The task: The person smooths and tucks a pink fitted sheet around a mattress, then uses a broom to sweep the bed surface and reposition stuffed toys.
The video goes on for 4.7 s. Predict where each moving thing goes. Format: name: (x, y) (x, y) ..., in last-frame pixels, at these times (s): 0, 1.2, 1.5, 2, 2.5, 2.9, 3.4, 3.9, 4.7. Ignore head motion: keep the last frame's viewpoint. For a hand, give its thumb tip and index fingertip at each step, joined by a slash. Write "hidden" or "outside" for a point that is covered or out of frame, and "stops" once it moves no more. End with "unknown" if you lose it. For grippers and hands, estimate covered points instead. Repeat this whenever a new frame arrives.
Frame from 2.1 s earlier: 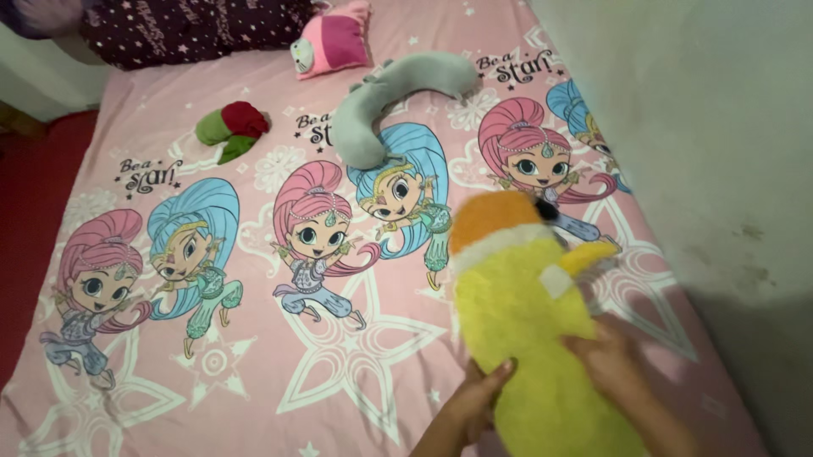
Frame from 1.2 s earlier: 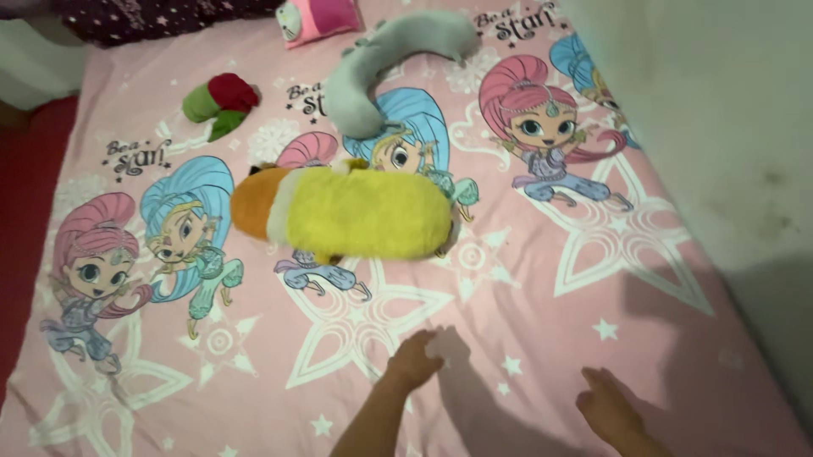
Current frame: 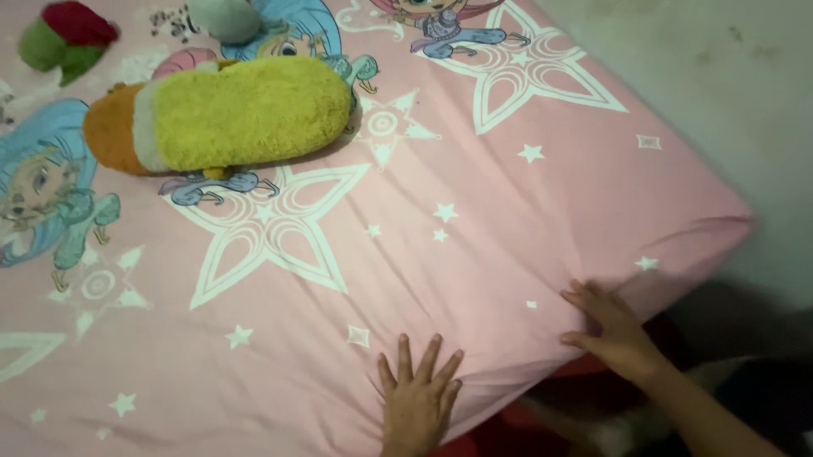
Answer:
pink cartoon-print fitted sheet: (318, 209) (322, 220) (315, 210) (326, 208) (363, 199) (384, 201) (396, 180) (403, 196) (383, 202)
left hand: (460, 384)/(458, 351) (472, 379)/(462, 374) (578, 341)/(567, 320) (613, 306)/(607, 304) (688, 278)/(682, 268) (723, 280)/(721, 274) (755, 241)/(754, 239) (719, 300)/(725, 279) (682, 315)/(711, 278)
right hand: (564, 340)/(566, 295) (617, 302)/(619, 289) (631, 289)/(619, 292) (646, 296)/(639, 302) (715, 302)/(718, 295) (739, 303)/(769, 294) (781, 312)/outside outside (768, 292)/(786, 280)

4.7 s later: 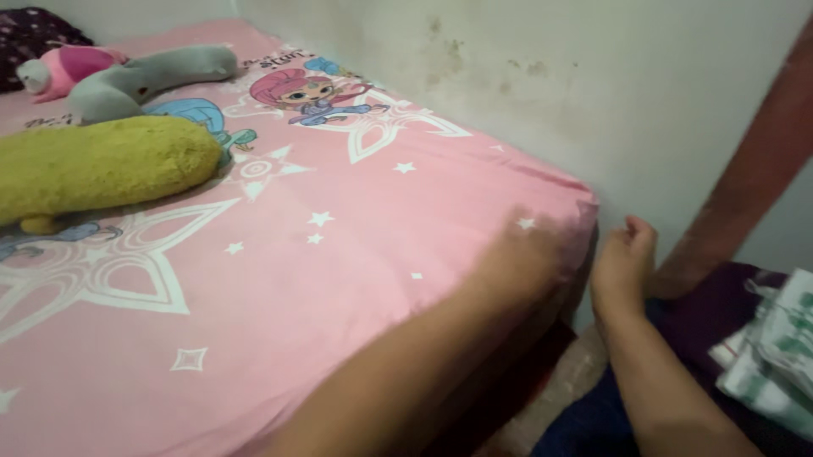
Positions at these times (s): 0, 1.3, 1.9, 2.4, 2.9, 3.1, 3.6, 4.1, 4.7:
pink cartoon-print fitted sheet: (241, 228) (241, 218) (148, 247) outside outside outside outside outside outside
left hand: (562, 272)/(568, 226) (485, 282)/(494, 251) (400, 387)/(423, 346) outside/(140, 451) outside outside outside outside outside
right hand: (620, 231)/(630, 221) (640, 176)/(654, 174) (434, 234)/(450, 210) (129, 391)/(147, 327) (165, 408)/(183, 344) (185, 399)/(193, 345) (164, 446)/(165, 393) outside outside

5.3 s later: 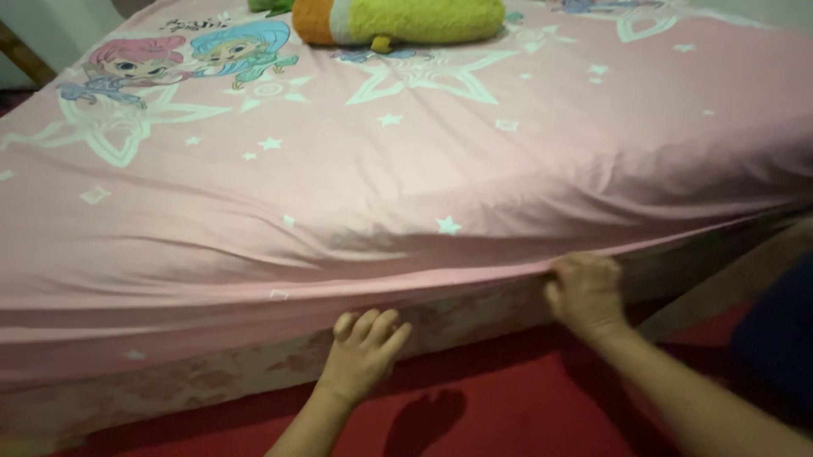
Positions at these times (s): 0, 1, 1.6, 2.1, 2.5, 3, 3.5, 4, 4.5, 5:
pink cartoon-print fitted sheet: (394, 127) (407, 133) (407, 136) (400, 144) (399, 146) (402, 150) (413, 145) (424, 141) (430, 128) (420, 114)
left hand: (390, 337)/(405, 320) (411, 323)/(413, 313) (421, 327)/(419, 313) (438, 319)/(433, 304) (459, 321)/(436, 302) (483, 307)/(448, 293) (441, 308)/(435, 318) (459, 307)/(416, 304) (439, 319)/(430, 297) (457, 311)/(419, 306)
right hand: (553, 287)/(557, 266) (567, 289)/(553, 280) (548, 299)/(543, 284) (533, 283)/(533, 272) (507, 296)/(537, 283) (492, 297)/(525, 278) (469, 301)/(491, 294) (470, 310)/(480, 290) (453, 295)/(474, 301) (457, 315)/(472, 301)

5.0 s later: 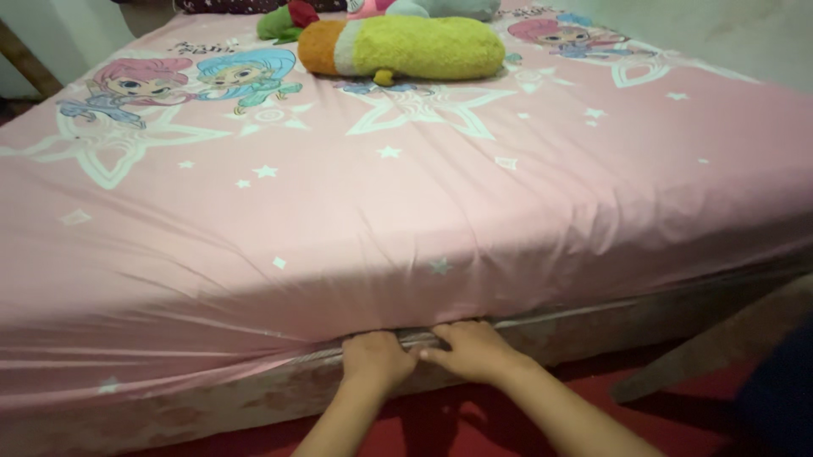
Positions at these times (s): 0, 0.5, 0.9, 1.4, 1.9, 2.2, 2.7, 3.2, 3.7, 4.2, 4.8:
pink cartoon-print fitted sheet: (394, 159) (403, 157) (396, 146) (405, 161) (359, 180) (321, 192) (267, 219) (239, 227) (244, 217) (259, 208) (279, 203)
left hand: (423, 351)/(387, 344) (409, 369)/(385, 345) (413, 362)/(426, 344) (389, 295)/(401, 266) (271, 329)/(239, 293) (201, 418)/(190, 374) (125, 447)/(93, 396) (108, 399)/(110, 373) (124, 390)/(122, 381) (142, 387)/(139, 384) (213, 363)/(196, 345)
right hand: (422, 355)/(439, 341) (527, 312)/(547, 311) (543, 301)/(555, 300) (504, 334)/(527, 326) (316, 370)/(301, 331) (274, 403)/(256, 376) (264, 387)/(243, 380) (243, 385)/(228, 379) (237, 391)/(234, 387) (216, 401)/(230, 368) (233, 412)/(237, 362)

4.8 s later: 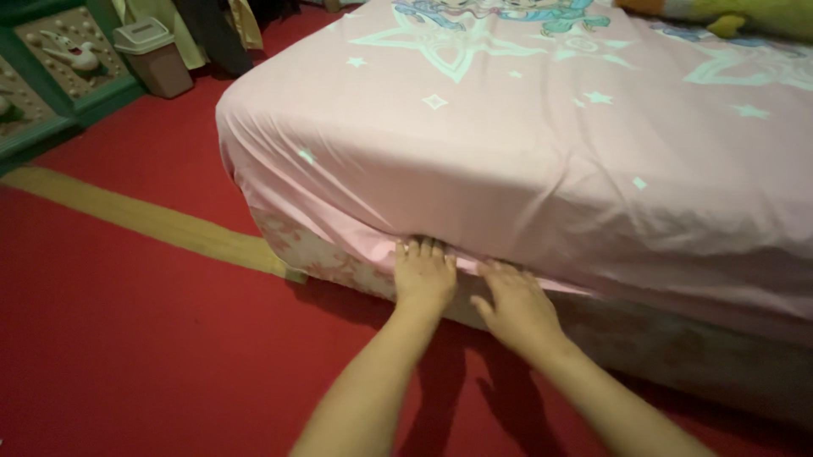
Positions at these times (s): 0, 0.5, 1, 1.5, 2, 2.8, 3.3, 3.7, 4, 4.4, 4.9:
pink cartoon-print fitted sheet: (572, 133) (582, 129) (596, 124) (568, 119) (552, 123) (498, 131) (497, 127) (461, 129) (449, 136) (472, 133) (538, 70)
left hand: (452, 256)/(437, 237) (462, 291)/(450, 259) (481, 259)/(465, 232) (381, 262)/(376, 231) (390, 230)/(376, 216) (336, 242)/(324, 230) (337, 236)/(333, 228) (314, 245)/(312, 231) (325, 249)/(308, 228) (334, 241)/(325, 237) (409, 199)/(401, 208)
right hand: (472, 300)/(482, 263) (479, 286)/(507, 267) (464, 300)/(490, 254) (450, 297)/(474, 256) (449, 302)/(466, 264) (394, 297)/(407, 256) (349, 294)/(351, 237) (319, 267)/(343, 244) (320, 285)/(341, 232) (321, 292)/(332, 231) (450, 141)/(457, 115)

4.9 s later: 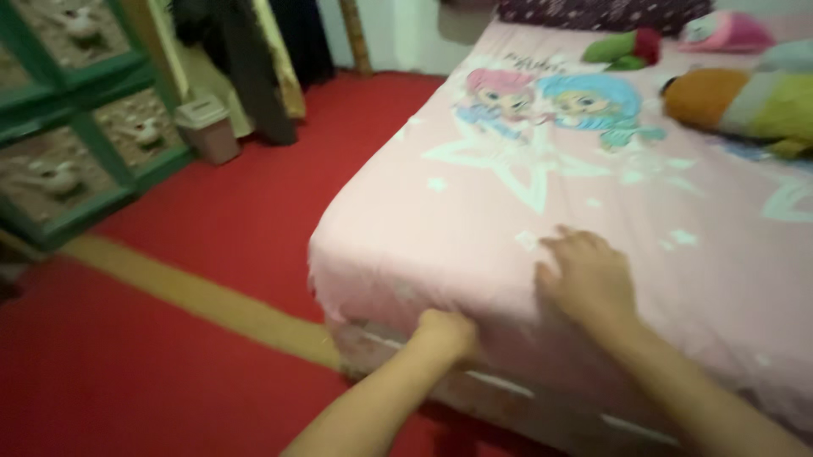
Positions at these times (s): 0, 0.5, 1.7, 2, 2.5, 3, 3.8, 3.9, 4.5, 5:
pink cartoon-print fitted sheet: (622, 209) (670, 186) (696, 189) (683, 187) (640, 181) (600, 190) (555, 179) (554, 179) (522, 171) (514, 172)
left hand: (496, 311)/(483, 313) (499, 236)/(490, 211) (458, 219)/(427, 199) (459, 220)/(427, 198) (435, 209)/(427, 208) (417, 211)/(412, 206) (372, 229)/(370, 227) (372, 229)/(372, 226) (380, 227)/(377, 206) (383, 241)/(379, 221)
right hand: (541, 267)/(544, 240) (552, 285)/(568, 256) (606, 213)/(605, 207) (739, 243)/(764, 230) (477, 218)/(504, 200) (463, 211)/(474, 191) (381, 215)/(393, 201) (382, 219)/(385, 219) (411, 209)/(428, 207) (405, 220)/(421, 206)

